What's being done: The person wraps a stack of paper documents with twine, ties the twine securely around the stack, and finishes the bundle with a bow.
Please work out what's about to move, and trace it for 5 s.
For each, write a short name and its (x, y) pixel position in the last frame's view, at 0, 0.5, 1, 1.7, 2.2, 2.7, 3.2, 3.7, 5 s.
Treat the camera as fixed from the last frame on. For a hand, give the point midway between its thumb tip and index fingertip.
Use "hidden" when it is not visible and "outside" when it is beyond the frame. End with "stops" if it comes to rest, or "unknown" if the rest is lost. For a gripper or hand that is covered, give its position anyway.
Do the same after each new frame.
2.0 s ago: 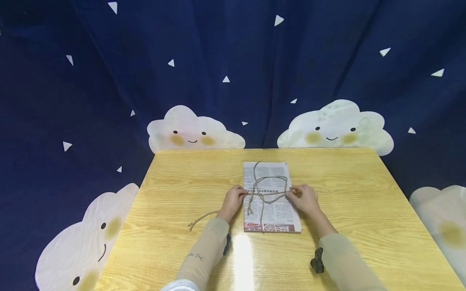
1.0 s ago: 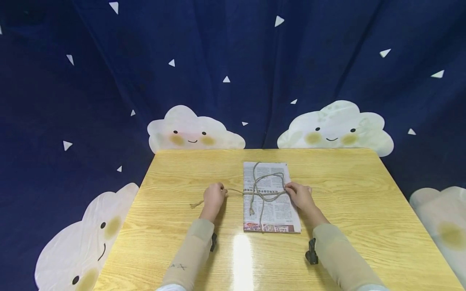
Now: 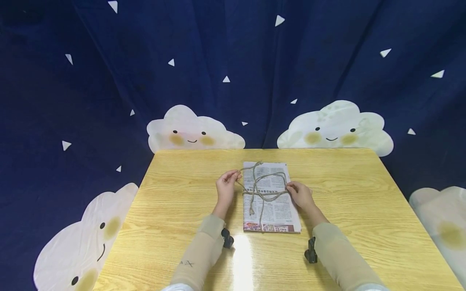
left hand: (240, 173) (251, 178) (257, 177) (255, 171) (253, 191) (252, 199) (248, 198) (237, 191) (201, 188)
right hand: (289, 186) (290, 186) (288, 188) (284, 191) (283, 182) (283, 185) (290, 185) (313, 183) (333, 190)

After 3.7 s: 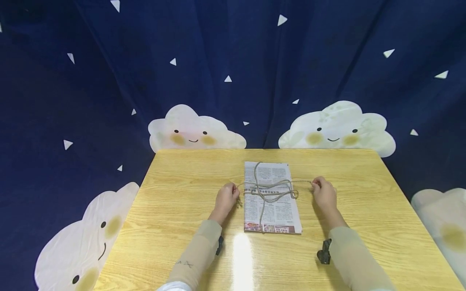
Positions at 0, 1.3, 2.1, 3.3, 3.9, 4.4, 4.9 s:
brown twine: (264, 195) (265, 195) (266, 194) (268, 196) (268, 196) (270, 196) (276, 194)
stack of folded newspapers: (272, 196) (272, 196) (272, 196) (272, 196) (273, 197) (276, 196) (281, 195)
left hand: (238, 191) (202, 188) (215, 185) (255, 196) (253, 194) (240, 189) (226, 188)
right hand: (315, 183) (334, 191) (323, 191) (289, 198) (287, 192) (293, 189) (301, 189)

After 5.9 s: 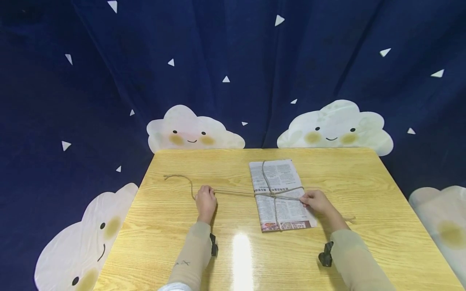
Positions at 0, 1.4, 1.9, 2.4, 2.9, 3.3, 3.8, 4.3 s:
brown twine: (273, 195) (271, 195) (275, 195) (269, 196) (265, 196) stops
stack of folded newspapers: (280, 194) (279, 195) (281, 195) (274, 195) (270, 196) stops
left hand: (215, 190) (260, 193) (263, 196) (257, 195) (251, 194) (250, 193) (251, 194) (248, 198)
right hand: (303, 200) (291, 197) (294, 197) (290, 197) (290, 198) (290, 198) (290, 198) (286, 202)

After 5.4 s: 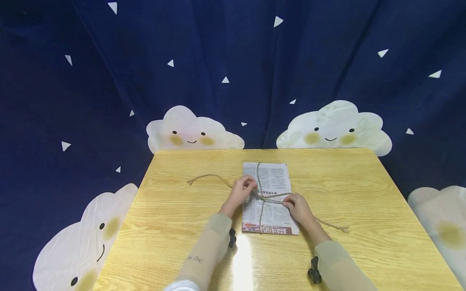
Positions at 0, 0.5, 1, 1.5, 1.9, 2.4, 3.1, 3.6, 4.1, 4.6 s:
left hand: (258, 183) (263, 184) (264, 183) (263, 186) (266, 188) (260, 192) (268, 192) (267, 193) stops
right hand: (285, 203) (285, 203) (285, 203) (285, 203) (285, 203) (285, 203) (285, 202) (296, 194) (304, 191) (283, 188)

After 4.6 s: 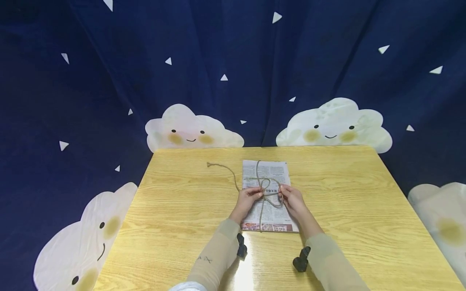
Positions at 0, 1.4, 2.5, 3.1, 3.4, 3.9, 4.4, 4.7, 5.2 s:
left hand: (264, 191) (263, 192) (265, 193) (267, 196) (268, 196) (253, 183) (246, 186) (245, 181) (250, 178)

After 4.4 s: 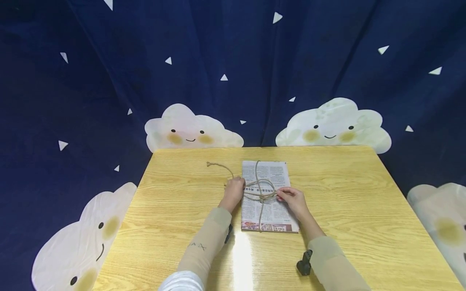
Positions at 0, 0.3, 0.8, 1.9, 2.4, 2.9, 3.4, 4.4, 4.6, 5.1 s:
left hand: (246, 186) (245, 180) (250, 178) (258, 197) (262, 201) (261, 205) (258, 185) (257, 191) (258, 193) (264, 201)

